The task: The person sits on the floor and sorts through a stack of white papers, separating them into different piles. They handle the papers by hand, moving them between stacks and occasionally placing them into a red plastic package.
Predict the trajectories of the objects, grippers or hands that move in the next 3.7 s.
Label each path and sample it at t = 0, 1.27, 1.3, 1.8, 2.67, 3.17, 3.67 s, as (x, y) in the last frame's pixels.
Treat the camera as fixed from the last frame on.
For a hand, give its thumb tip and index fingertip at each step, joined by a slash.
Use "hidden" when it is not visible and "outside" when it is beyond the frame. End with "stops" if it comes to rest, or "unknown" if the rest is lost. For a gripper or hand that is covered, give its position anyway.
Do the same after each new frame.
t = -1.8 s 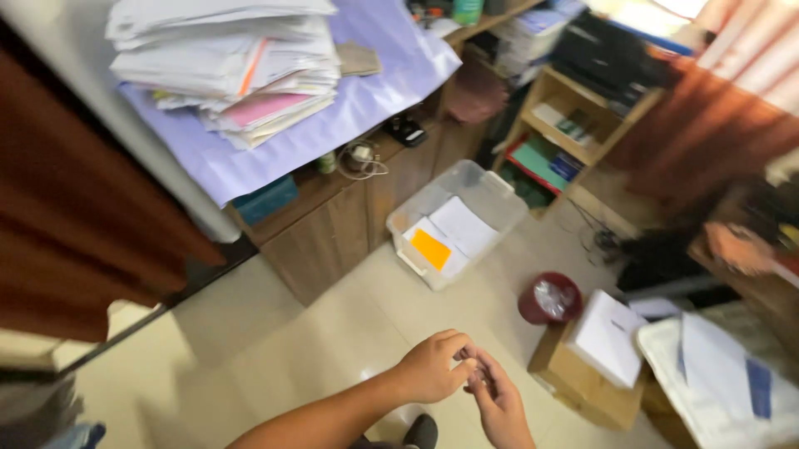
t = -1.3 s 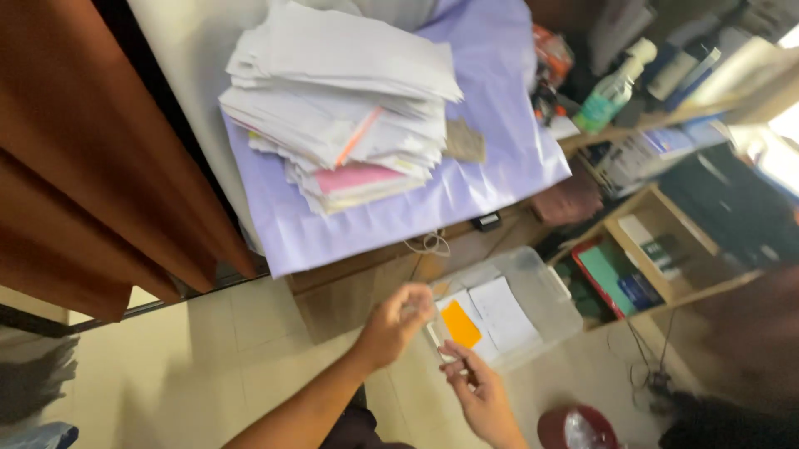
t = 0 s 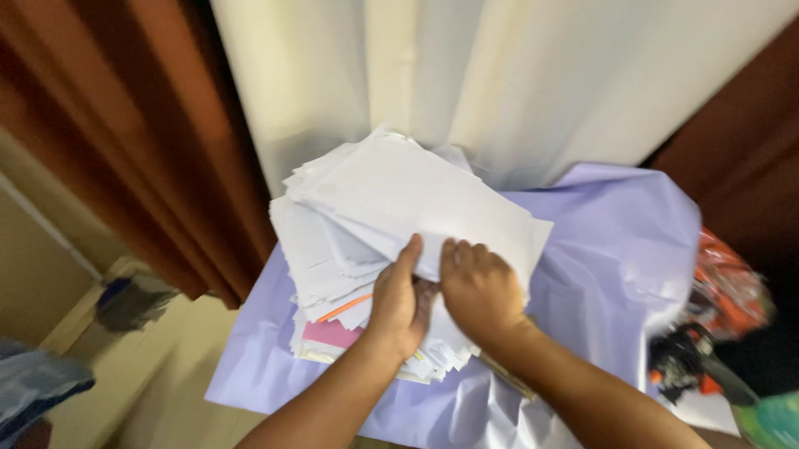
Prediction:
thick stack of white papers: (418, 210) (444, 298) (444, 298) (481, 256) outside outside outside
left hand: (413, 241)/(426, 252) (403, 294)/(390, 277) (404, 293)/(390, 275) (400, 332)/(397, 280) outside outside outside
right hand: (451, 276)/(454, 243) (451, 236)/(451, 227) (451, 237)/(451, 227) (516, 251)/(509, 219) outside outside outside

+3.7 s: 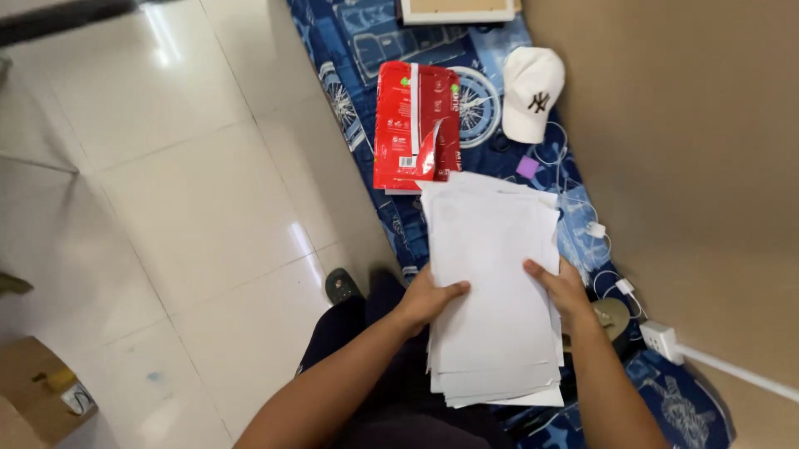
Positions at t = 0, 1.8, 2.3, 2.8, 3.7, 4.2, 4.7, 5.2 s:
thick stack of white papers: (493, 287) (496, 178) (496, 178) (496, 178) (496, 178) (504, 173) (501, 178) (501, 183)
left hand: (468, 286)/(459, 266) (472, 254)/(470, 245) (490, 282)/(493, 271) (515, 265)/(517, 259) (455, 201)/(455, 203) (418, 172)/(405, 144) (396, 171)/(391, 158) (472, 209)/(463, 186)

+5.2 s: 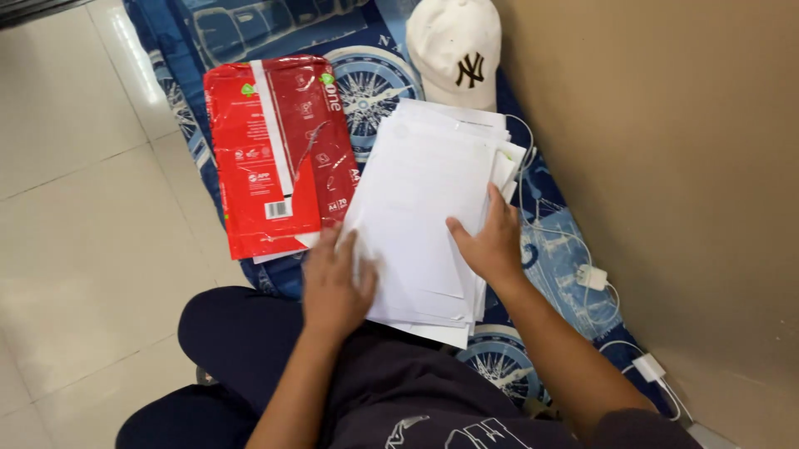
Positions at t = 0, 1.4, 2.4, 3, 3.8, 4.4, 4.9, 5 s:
thick stack of white papers: (431, 218) (428, 226) (422, 203) (357, 205) stops
thin bundle of white sheets: hidden (426, 221) (423, 211) (427, 180) (491, 158) (500, 191) (428, 170) (408, 180)
left hand: (367, 266)/(345, 231) (387, 286)/(359, 235) (383, 208)/(367, 188) (375, 177)/(363, 160) (422, 211)/(428, 208) (424, 199)/(428, 187) (379, 208)/(382, 203) (362, 207)/(359, 201)
right hand: (451, 222)/(496, 183) (453, 212)/(463, 197) (442, 196)/(489, 171) (464, 174)/(460, 166) (513, 181)/(520, 150) (492, 208)/(497, 185) (442, 201)/(449, 186) (431, 202)/(438, 184)

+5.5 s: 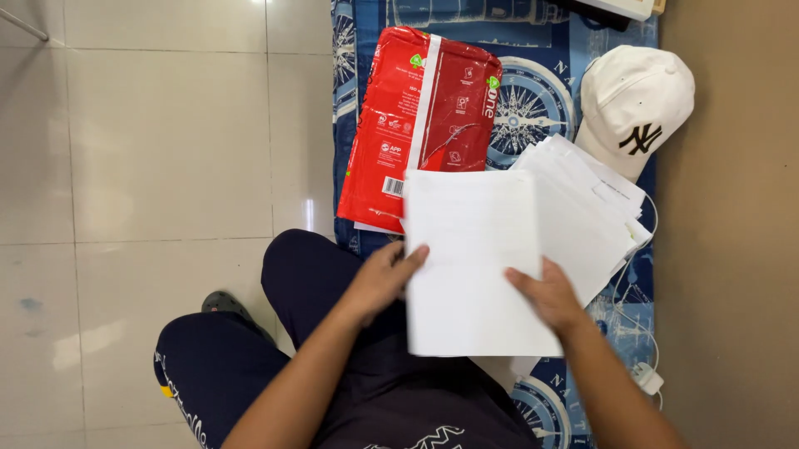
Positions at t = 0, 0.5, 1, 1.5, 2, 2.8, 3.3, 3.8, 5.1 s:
red plastic paper package: (419, 130) (419, 130) (419, 130) (399, 115) (382, 119) (394, 116) (401, 117) (398, 110) (428, 102)
thin bundle of white sheets: (478, 263) (487, 301) (448, 272) (349, 255) (288, 275) (347, 309) (384, 254) (397, 215) hidden
left hand: (419, 252)/(416, 255) (437, 291)/(446, 283) (395, 262)/(402, 257) (302, 253)/(304, 235) (236, 263)/(246, 247) (299, 268)/(313, 270) (333, 239)/(344, 237) (354, 232)/(355, 229) (363, 156)/(349, 153)
right hand: (506, 270)/(506, 263) (525, 306)/(521, 302) (489, 272)/(483, 265) (438, 232)/(418, 206) (340, 231)/(328, 181) (436, 211)/(443, 186) (491, 206)/(510, 182) (481, 207)/(495, 182) (444, 200)/(473, 155)

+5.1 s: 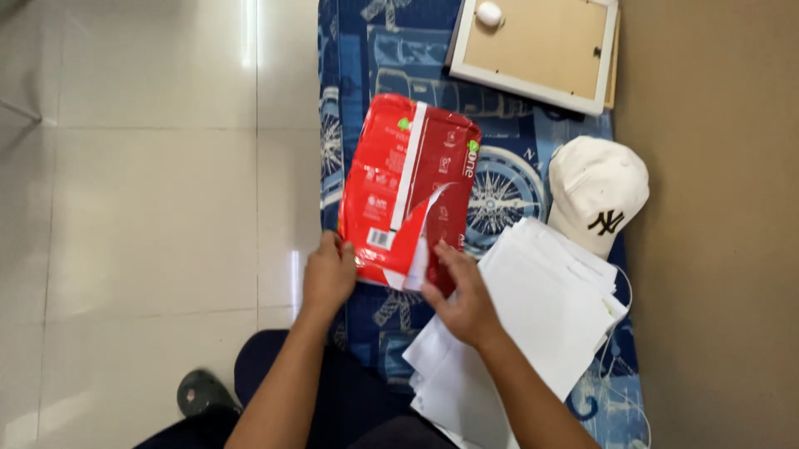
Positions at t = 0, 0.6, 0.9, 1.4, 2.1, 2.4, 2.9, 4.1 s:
red plastic paper package: (409, 191) (421, 192) (429, 197) stops
small bundle of white sheets: hidden hidden hidden hidden (521, 352) (503, 403) outside (541, 377)
left hand: (349, 241)/(335, 237) (382, 245)/(366, 221) (436, 288)/(428, 266) (490, 367)/(470, 312) (482, 378)/(475, 318) (483, 393)/(494, 345) (465, 435)/(496, 417) (482, 408)/(509, 387)
right hand: (428, 285)/(454, 241) (497, 275)/(506, 253) (542, 319)/(559, 298) (523, 334)/(557, 297) (542, 342)/(557, 316) (547, 429)/(526, 408) (565, 341)/(564, 324) (552, 361)/(546, 356)

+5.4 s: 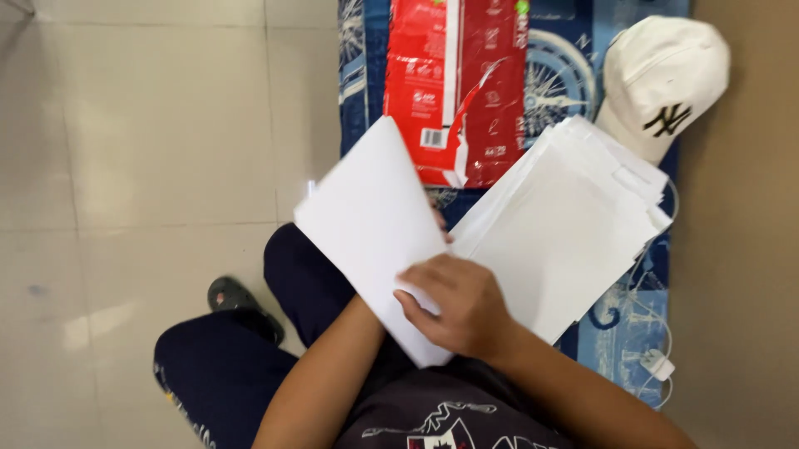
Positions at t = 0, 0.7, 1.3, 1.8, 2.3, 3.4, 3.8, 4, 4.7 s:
small bundle of white sheets: (378, 234) (421, 145) (432, 143) outside outside stops
single white sheet: hidden hidden hidden hidden hidden (533, 288) (546, 253) (483, 170) outside
left hand: (402, 210)/(401, 205) (364, 133)/(377, 140) (397, 189)/(387, 175) (370, 73)/(377, 67) (398, 106)/(393, 95) (506, 265)/(499, 220) (486, 262)/(485, 247) (447, 177)/(442, 169) (359, 136)/(362, 136)
right hand: (401, 300)/(403, 277) (463, 191)/(493, 165) (470, 179)/(469, 169) (494, 146)/(497, 122) (470, 197)/(467, 178) (567, 260)/(579, 250) (621, 227)/(630, 215) (587, 180)/(594, 171) outside/(476, 1)

